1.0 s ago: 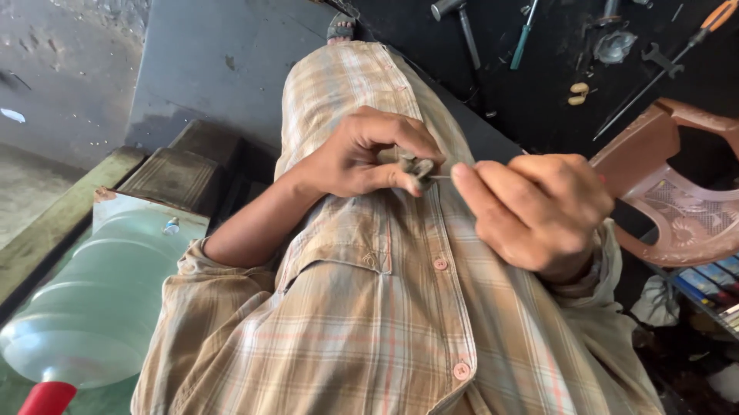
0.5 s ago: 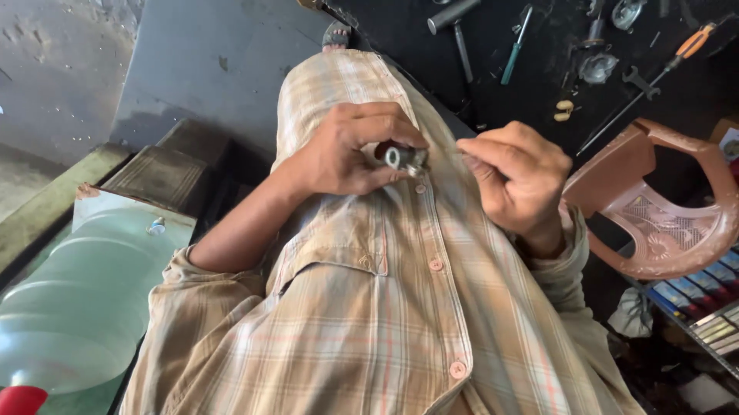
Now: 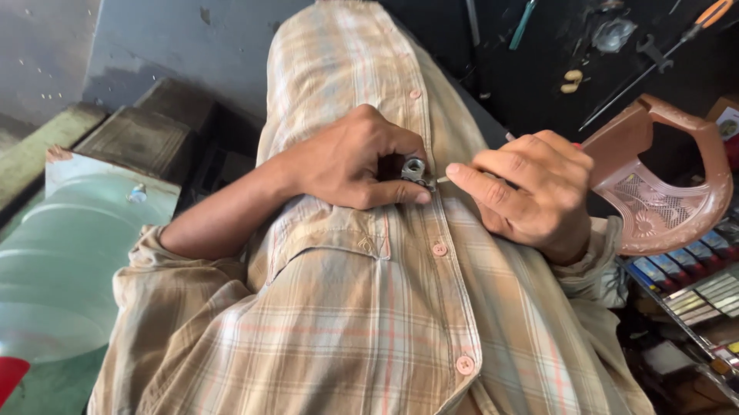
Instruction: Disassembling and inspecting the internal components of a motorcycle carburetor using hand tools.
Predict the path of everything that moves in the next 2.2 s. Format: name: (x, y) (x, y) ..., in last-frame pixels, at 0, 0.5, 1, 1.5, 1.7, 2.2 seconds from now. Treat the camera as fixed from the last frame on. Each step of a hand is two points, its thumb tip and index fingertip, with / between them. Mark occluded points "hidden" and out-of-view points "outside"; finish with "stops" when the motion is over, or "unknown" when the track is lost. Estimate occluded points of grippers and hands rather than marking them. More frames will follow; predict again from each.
small metal carburetor part: (416, 173) (416, 177) (416, 174) (411, 158) (405, 151) (399, 151)
left hand: (424, 200)/(417, 179) (422, 203)/(399, 186) (422, 199)/(413, 178) (427, 185)/(399, 174) (423, 178)/(400, 170) (414, 182)/(405, 165)
right hand: (468, 166)/(455, 166) (428, 193)/(436, 165) (432, 190)/(442, 158) (445, 157)/(450, 143) (447, 146)/(450, 138) (425, 157)/(436, 137)

